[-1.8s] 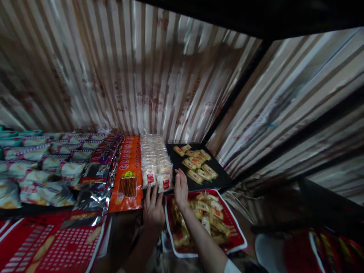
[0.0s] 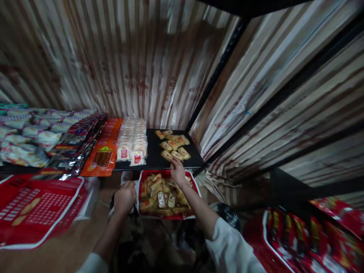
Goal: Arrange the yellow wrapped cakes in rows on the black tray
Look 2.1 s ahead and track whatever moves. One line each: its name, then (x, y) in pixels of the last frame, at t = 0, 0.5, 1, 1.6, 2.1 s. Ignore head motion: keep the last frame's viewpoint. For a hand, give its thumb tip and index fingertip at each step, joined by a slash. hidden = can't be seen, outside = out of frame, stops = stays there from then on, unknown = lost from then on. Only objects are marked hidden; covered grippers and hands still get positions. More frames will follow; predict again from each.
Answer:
left hand: (132, 187)/(135, 186) (138, 184)/(141, 185) (135, 184)/(136, 184) (143, 180)/(144, 182) (136, 178)/(138, 179)

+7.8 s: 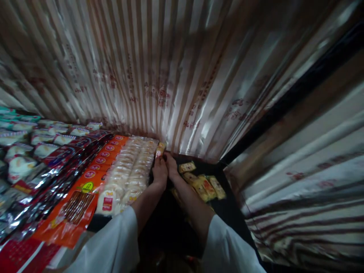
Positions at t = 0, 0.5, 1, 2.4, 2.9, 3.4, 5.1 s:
yellow wrapped cake: (187, 167) (184, 167) (181, 164) (160, 159) (158, 154) stops
right hand: (163, 158)/(162, 155) (189, 166)/(185, 163) (186, 166)/(183, 163) (163, 162)/(165, 156) (159, 160)/(161, 153) (172, 164)/(171, 159) unknown

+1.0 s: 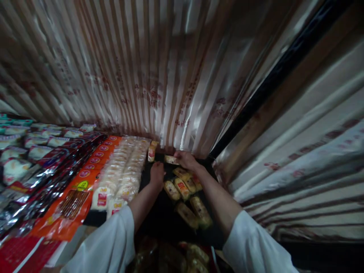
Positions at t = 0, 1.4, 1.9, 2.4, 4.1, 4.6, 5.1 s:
yellow wrapped cake: (172, 160) (152, 156) (151, 153) stops
yellow wrapped cake: (181, 174) (181, 174) (181, 174) hidden hidden (149, 158) (148, 165)
left hand: (162, 163)/(162, 162) (154, 167)/(152, 162) unknown
right hand: (176, 162)/(174, 159) (155, 159)/(157, 154) (152, 158)/(153, 151) (163, 160)/(163, 156) unknown

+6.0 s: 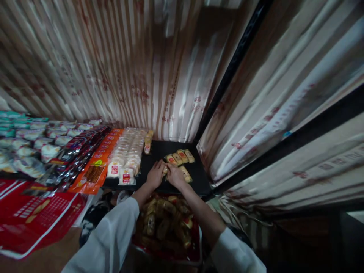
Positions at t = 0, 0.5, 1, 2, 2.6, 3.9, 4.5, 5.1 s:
yellow wrapped cake: (166, 171) (161, 162) (153, 157) (147, 149) (146, 152) (146, 152) hidden hidden
yellow wrapped cake: (171, 160) (171, 160) (171, 160) (171, 160) (170, 160) (151, 159) (147, 155) (147, 155)
left hand: (163, 175)/(167, 166) (158, 162)/(159, 160) (148, 158)/(148, 155) (149, 157)/(149, 154) (156, 166)/(157, 161) (151, 168)/(150, 163) (154, 175)/(150, 161) (152, 172)/(151, 160)
right hand: (169, 171)/(165, 165) (166, 164)/(162, 156) (154, 159)/(153, 157) (150, 152)/(149, 148) (170, 162)/(171, 157) (153, 159)/(154, 159) (151, 157)/(149, 156) (151, 157)/(149, 154)

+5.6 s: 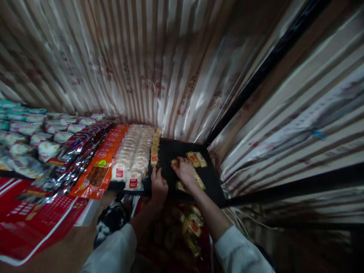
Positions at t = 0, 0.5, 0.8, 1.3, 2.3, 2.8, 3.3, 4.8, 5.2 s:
yellow wrapped cake: (175, 165) (174, 198) (175, 217) (159, 189) (153, 163) (153, 164) (153, 164) hidden hidden
yellow wrapped cake: (182, 187) (182, 187) (182, 187) (182, 187) (182, 187) (182, 188) (173, 201) (154, 167) (152, 165)
left hand: (162, 179)/(162, 168) (167, 179)/(164, 174) (165, 188)/(162, 186) (155, 194)/(152, 185) (157, 169)/(155, 162) (166, 186)/(166, 178) (169, 201)/(167, 188) (155, 179)/(153, 170) unknown
right hand: (173, 165)/(175, 160) (173, 181)/(166, 174) (174, 183)/(175, 173) (161, 175)/(161, 168) (157, 164)/(157, 156) (183, 193)/(182, 186) (175, 202)/(172, 196) (155, 168)/(154, 164) (157, 168)/(156, 163)

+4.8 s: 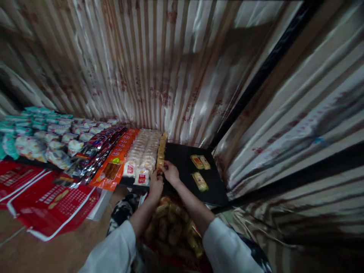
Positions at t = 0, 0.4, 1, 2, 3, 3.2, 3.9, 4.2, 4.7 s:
yellow wrapped cake: (200, 181) (200, 181) (200, 176) (186, 190) (165, 178) (161, 173) (158, 170) stops
right hand: (162, 167)/(161, 163) (163, 167)/(163, 163) (194, 179)/(193, 175) (193, 195)/(189, 194) (167, 179)/(167, 172) (163, 175)/(162, 168) (162, 173)/(163, 162) (162, 173)/(162, 166) (166, 174)/(165, 169)

